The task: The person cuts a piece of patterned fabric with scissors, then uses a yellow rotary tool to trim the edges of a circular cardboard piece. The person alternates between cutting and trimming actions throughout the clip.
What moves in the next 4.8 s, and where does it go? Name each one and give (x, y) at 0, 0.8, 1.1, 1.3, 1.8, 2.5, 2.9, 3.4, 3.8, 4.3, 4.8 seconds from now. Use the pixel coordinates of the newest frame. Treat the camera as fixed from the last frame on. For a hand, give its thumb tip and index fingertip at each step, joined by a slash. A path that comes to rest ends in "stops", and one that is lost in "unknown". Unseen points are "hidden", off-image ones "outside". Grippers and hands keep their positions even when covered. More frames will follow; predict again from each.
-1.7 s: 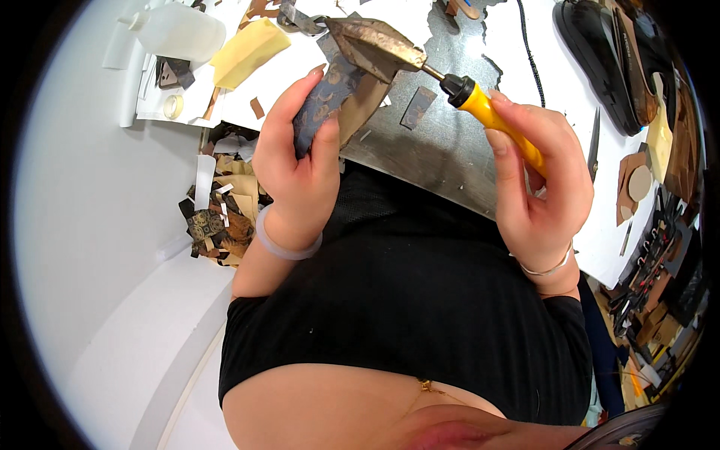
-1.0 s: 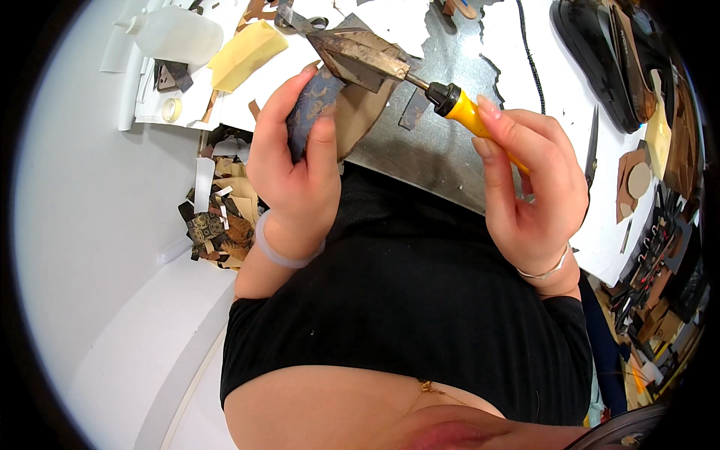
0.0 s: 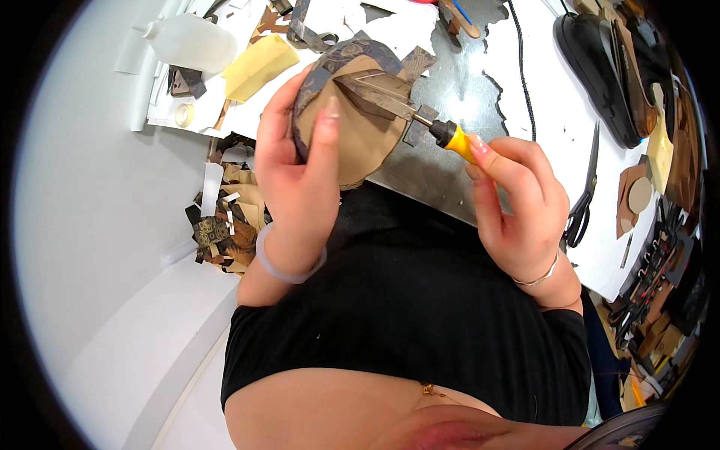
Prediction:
round cardboard piece edged with blue patterned fabric: (353, 115) (364, 106) (382, 117) (361, 111) (362, 113) (340, 101) (327, 102) (326, 104) (312, 97) (299, 104) (308, 129)
yellow-handled mini iron tool: (443, 133) (488, 131) (469, 126) (459, 131) (438, 95) (428, 103) (415, 114) (399, 95) outside hidden hidden
left hand: (327, 108)/(306, 70) (362, 144)/(319, 92) (371, 130)/(319, 76) (346, 119)/(289, 75) (346, 123)/(297, 82) (330, 119)/(275, 81) (308, 114)/(266, 78) (303, 112)/(271, 84) (297, 106)/(278, 73) (297, 141)/(231, 112) (295, 143)/(274, 94)
right hand: (477, 166)/(480, 145) (500, 164)/(516, 146) (491, 162)/(499, 143) (486, 164)/(491, 147) (473, 140)/(479, 117) (451, 146)/(461, 123) (454, 152)/(448, 126) (438, 141)/(433, 111) (619, 52)/(623, 29) unknown

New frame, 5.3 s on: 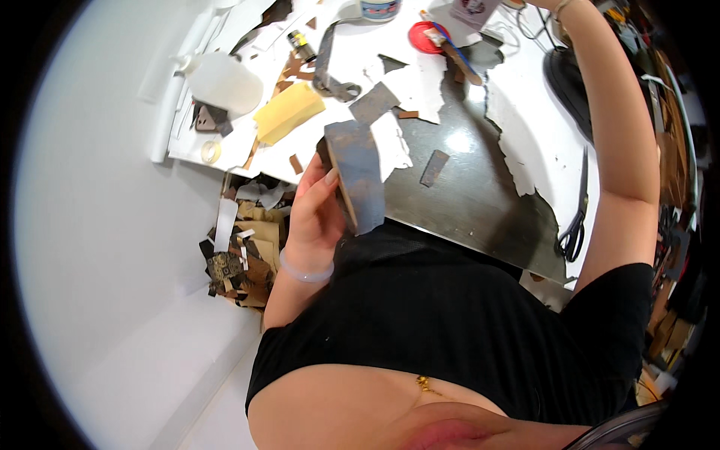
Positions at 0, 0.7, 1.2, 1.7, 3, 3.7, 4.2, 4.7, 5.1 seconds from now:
round cardboard piece edged with blue patterned fabric: (352, 177) (440, 167) (460, 222) (501, 211) (482, 206) (504, 219) (518, 202) stops
large black scissors: (581, 214) (581, 214) (581, 214) (581, 214) (577, 217) (561, 263) (525, 286) stops
left hand: (324, 173)/(336, 137) (390, 181)/(379, 119) (442, 209)/(448, 191) (476, 225)/(474, 186) (464, 211)/(474, 153) (481, 222)/(488, 204) (486, 214)/(499, 224) (483, 214)/(494, 221) (482, 211)/(492, 220)
right hand: outside (448, 214)/(453, 190) (515, 223)/(514, 216) (520, 229)/(533, 197) (576, 234)/(578, 225) (559, 310)/(543, 294) (525, 350)/(526, 314) (519, 348)/(524, 313) (519, 347)/(523, 312)

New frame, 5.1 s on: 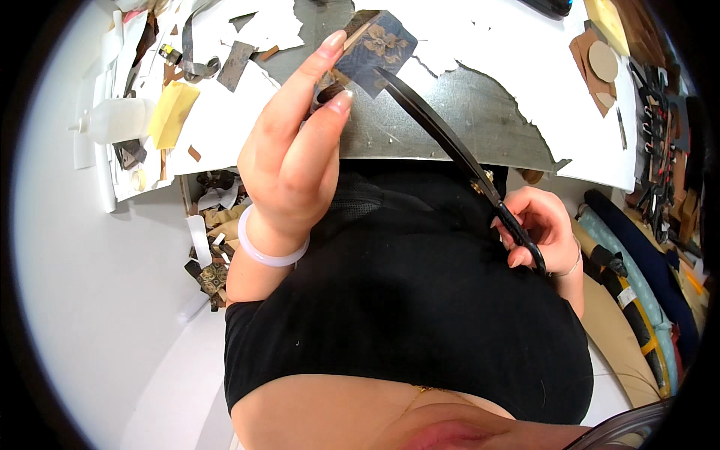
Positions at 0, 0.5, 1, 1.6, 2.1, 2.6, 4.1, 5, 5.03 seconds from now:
round cardboard piece edged with blue patterned fabric: (370, 56) (369, 53) (333, 50) (342, 53) (321, 52) (310, 68) (283, 86) (254, 69) (253, 71)
large black scissors: (481, 182) (478, 183) (478, 183) (464, 176) (458, 174) (461, 178) (458, 197) (480, 149) (470, 165)
left hand: (335, 95)/(338, 96) (327, 95)/(334, 94) (317, 97)/(293, 102) (326, 98)/(295, 110) (316, 92)/(252, 111) (303, 99)/(249, 147) (274, 108)/(206, 157) (248, 97)/(194, 119) (250, 100)/(195, 126)
right hand: (507, 269)/(500, 220) (503, 269)/(500, 221) (517, 277)/(498, 221) (500, 270)/(487, 218) (500, 272)/(485, 218) (516, 280)/(487, 222) (548, 280)/(491, 237) (552, 224)/(511, 198) (545, 239)/(501, 208)

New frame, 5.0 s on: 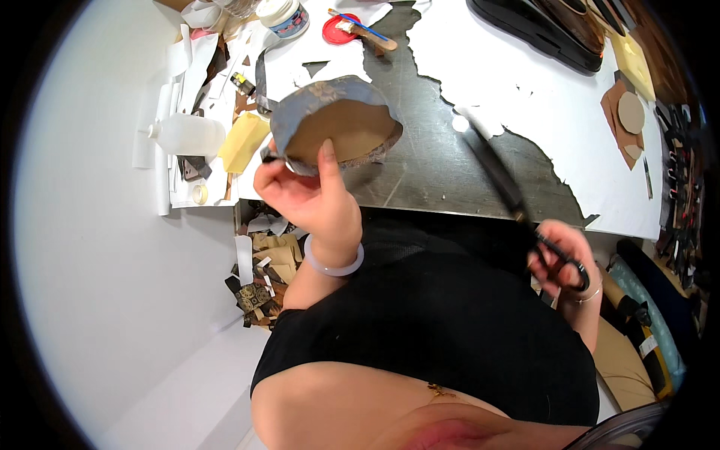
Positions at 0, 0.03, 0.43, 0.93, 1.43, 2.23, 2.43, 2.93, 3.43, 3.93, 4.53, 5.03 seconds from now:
round cardboard piece edged with blue patterned fabric: (336, 124) (336, 126) (343, 159) (345, 168) (346, 167) (343, 136) (337, 143) (293, 188) (256, 202) (258, 206) (229, 197) (251, 153)
yellow-handled mini iron tool: hidden hidden hidden hidden hidden outside outside outside (329, 31) (301, 158) (275, 138) (311, 120)
large black scissors: (518, 210) (509, 224) (481, 247) (482, 258) (481, 259) (556, 124) (549, 115) stops
left hand: (329, 148)/(280, 158) (331, 150)/(279, 164) (334, 172)/(283, 204) (334, 176)/(276, 208) (335, 174)/(275, 213) (320, 137)/(306, 128) (313, 144)/(301, 133) (277, 191)/(267, 176) (236, 211)/(230, 197) (243, 220)/(229, 218) (240, 214)/(207, 223) (259, 177)/(219, 174)
right hand: (571, 275)/(540, 252) (564, 288)/(532, 260) (544, 316)/(509, 277) (541, 325)/(509, 285) (534, 325)/(509, 288) (567, 146)/(575, 136) outside outside outside (352, 129)/(341, 120) (353, 116)/(328, 110) (403, 120)/(376, 101)

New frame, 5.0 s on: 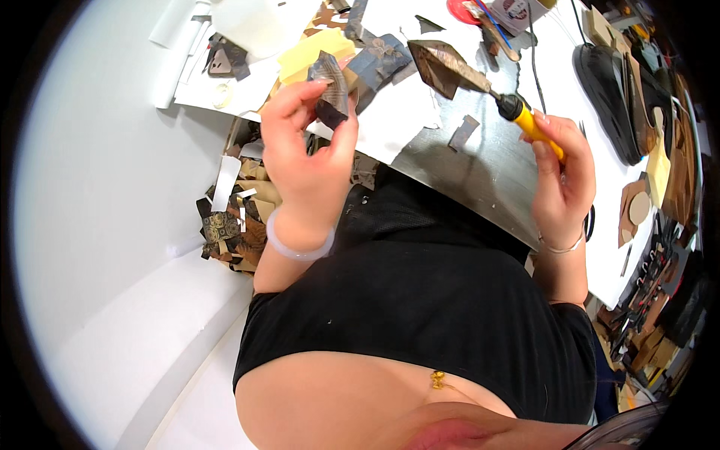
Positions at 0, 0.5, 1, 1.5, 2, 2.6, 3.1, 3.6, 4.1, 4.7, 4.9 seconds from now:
round cardboard piece edged with blue patterned fabric: (362, 77) (407, 89) (426, 94) (446, 97) (441, 96) (472, 99) (477, 99) (451, 81) (493, 161) (503, 153) (482, 106)
yellow-handled mini iron tool: (511, 107) (573, 142) (564, 143) (557, 150) (561, 159) (549, 146) (551, 145) (591, 145) (603, 106) (605, 99) (622, 107)
left hand: (351, 108)/(310, 81) (369, 127)/(356, 96) (403, 123)/(394, 96) (420, 123)/(381, 85) (422, 106)/(364, 56) (455, 114)/(398, 49) (459, 119)/(405, 50) (434, 113)/(387, 59) (473, 149)/(445, 76) (480, 150)/(459, 78) (461, 126)/(428, 63)
right hand: (536, 143)/(536, 119) (592, 166)/(591, 144) (575, 169)/(576, 148) (556, 174)/(567, 155) (559, 182)/(570, 162) (546, 174)/(559, 153) (550, 172)/(560, 151) (579, 178)/(592, 154) (534, 131)/(570, 79) (536, 124)/(578, 79) (583, 137)/(598, 106)

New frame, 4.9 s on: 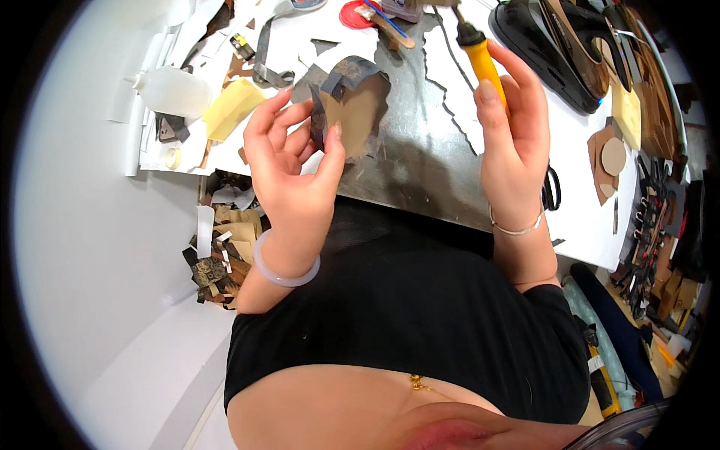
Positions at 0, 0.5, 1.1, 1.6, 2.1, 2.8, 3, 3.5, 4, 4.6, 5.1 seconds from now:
round cardboard piece edged with blue patterned fabric: (352, 109) (325, 98) (322, 100) (354, 105) (384, 95) (327, 95) (288, 106) (270, 116) (263, 123) (306, 150) (305, 166)
yellow-handled mini iron tool: (470, 37) (411, 90) (394, 112) (490, 68) (479, 50) (531, 35) (506, 91) (441, 137) (438, 134) (466, 126) (427, 179)
left hand: (339, 136)/(285, 93) (326, 132)/(259, 103) (310, 133)/(225, 108) (327, 122)/(276, 81) (355, 111)/(350, 79) (313, 103)/(328, 95) (288, 117)/(292, 99) (274, 124)/(262, 100) (280, 129)/(243, 104) (309, 157)/(293, 134) (322, 193)/(305, 182)
right hand: (469, 97)/(482, 55) (455, 131)/(451, 99) (430, 144)/(426, 119) (450, 117)/(466, 82) (419, 113)/(454, 99) (525, 68)/(508, 61) (510, 126)/(513, 95) (465, 159)/(466, 133) (462, 158)/(462, 131) (482, 153)/(490, 129) (465, 188)/(450, 170)

